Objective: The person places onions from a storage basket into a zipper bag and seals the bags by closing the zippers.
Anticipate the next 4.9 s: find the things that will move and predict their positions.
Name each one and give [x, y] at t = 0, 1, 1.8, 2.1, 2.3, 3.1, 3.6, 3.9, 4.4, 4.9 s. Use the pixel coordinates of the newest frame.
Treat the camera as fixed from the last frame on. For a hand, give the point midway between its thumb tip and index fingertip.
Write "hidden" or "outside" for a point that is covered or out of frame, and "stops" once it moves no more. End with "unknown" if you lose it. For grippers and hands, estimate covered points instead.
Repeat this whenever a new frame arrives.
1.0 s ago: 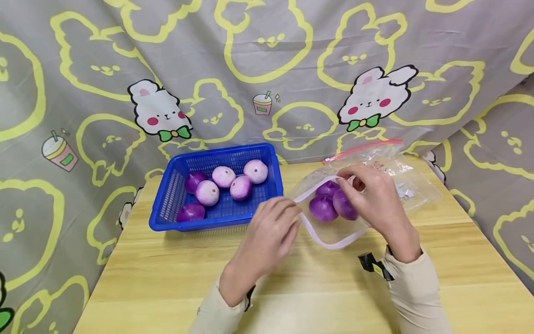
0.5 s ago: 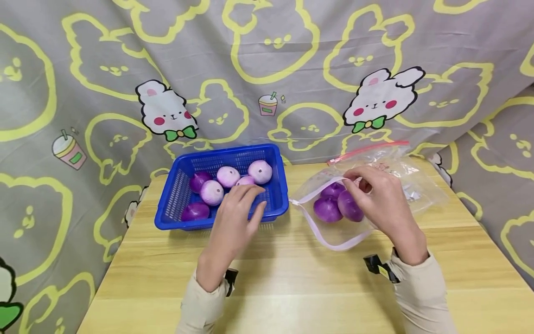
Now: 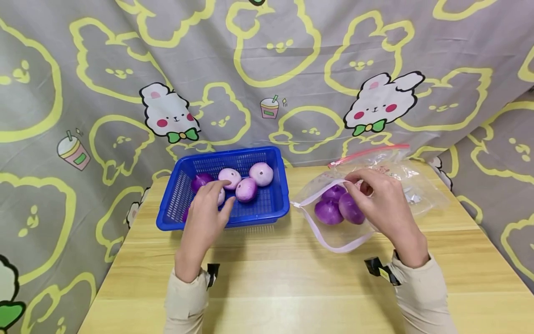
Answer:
dark purple onion: [200, 213] [200, 213] [201, 213] [205, 212] [205, 211] [197, 206] [207, 198] [215, 196] [236, 200] [254, 207]
left hand: [231, 191] [192, 200] [193, 212] [197, 214] [197, 214] [190, 200] [203, 194] [213, 193] [236, 201] [256, 208]

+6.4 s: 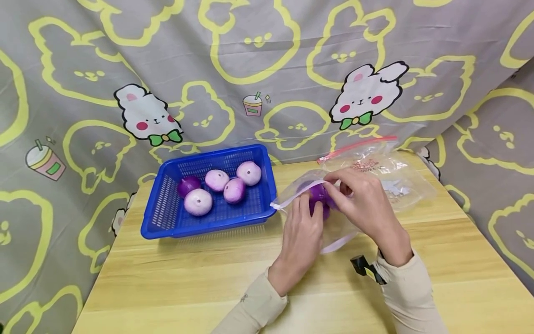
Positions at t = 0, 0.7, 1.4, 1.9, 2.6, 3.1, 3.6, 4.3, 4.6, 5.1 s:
clear zipper bag with white zipper: [321, 203] [317, 204] [317, 206] [319, 207] [324, 215] stops
pale purple onion: [198, 202] [198, 202] [198, 202] [198, 202] [198, 202] [198, 202] [198, 202] [197, 203] [199, 202] [207, 208]
left hand: [321, 210] [324, 232] [322, 249] [332, 249] [314, 232] [266, 205] [220, 193] [192, 198] [194, 202] [199, 203]
right hand: [328, 184] [326, 184] [325, 188] [331, 190] [335, 192] [329, 194] [331, 196] stops

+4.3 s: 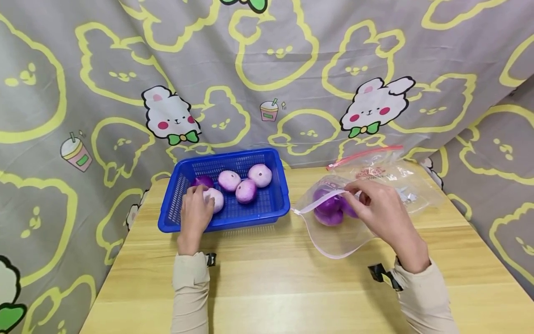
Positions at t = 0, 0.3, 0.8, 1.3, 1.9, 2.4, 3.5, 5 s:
pale purple onion: [213, 200] [214, 200] [221, 205] [222, 206] [222, 198] [225, 197] [245, 193] [324, 225]
left hand: [209, 195] [209, 199] [214, 201] [217, 203] [218, 196] [223, 194] [244, 191] [325, 226]

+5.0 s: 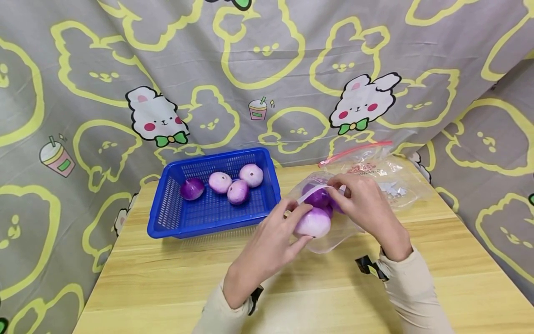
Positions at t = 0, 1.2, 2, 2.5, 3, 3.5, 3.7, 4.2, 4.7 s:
pale purple onion: [314, 223] [320, 227] [330, 222] stops
left hand: [314, 224] [318, 236] [321, 240] [321, 242] [281, 206] [256, 194] [250, 191] [246, 190] [244, 186]

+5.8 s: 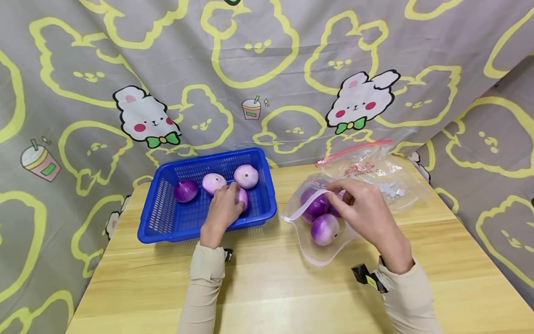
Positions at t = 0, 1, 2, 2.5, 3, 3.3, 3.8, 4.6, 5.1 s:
purple and white onion: [238, 199] [237, 196] [246, 190] [272, 194] [318, 220] [325, 225] [322, 211] [339, 219] [339, 219]
left hand: [240, 196] [240, 194] [251, 186] [276, 191] [324, 222] [331, 223] [328, 228] [285, 216] [284, 220]
right hand: [329, 194] [324, 194] [324, 191] [324, 184] [320, 181] [320, 184] [318, 187] [330, 186] [339, 218]

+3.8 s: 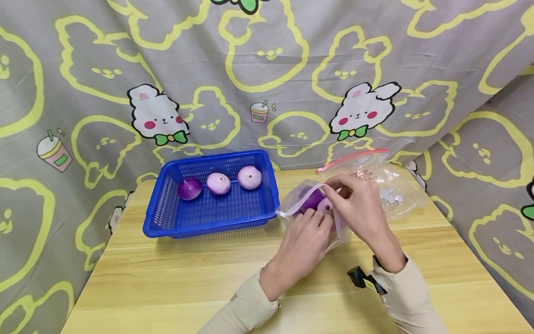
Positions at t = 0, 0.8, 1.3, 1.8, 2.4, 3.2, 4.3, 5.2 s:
clear zipper bag with white zipper: [317, 214] [326, 224] [327, 226] [331, 219] [327, 215] [320, 216] [331, 216] [334, 216]
dark purple onion: [311, 199] [311, 199] [311, 199] [325, 199] hidden hidden hidden hidden
pale purple onion: [327, 228] [327, 228] [327, 228] [332, 229] [333, 215] [321, 214] hidden hidden
purple and white onion: [328, 210] [345, 218] [345, 218] [352, 210] [359, 210] [343, 207] [347, 216] [355, 216]
left hand: [332, 227] [291, 214] [290, 218] [282, 212] [264, 190] [267, 209] [273, 213] [284, 210]
right hand: [325, 187] [336, 186] [345, 216] [368, 235] [387, 201] [350, 177] [273, 208] [288, 206]

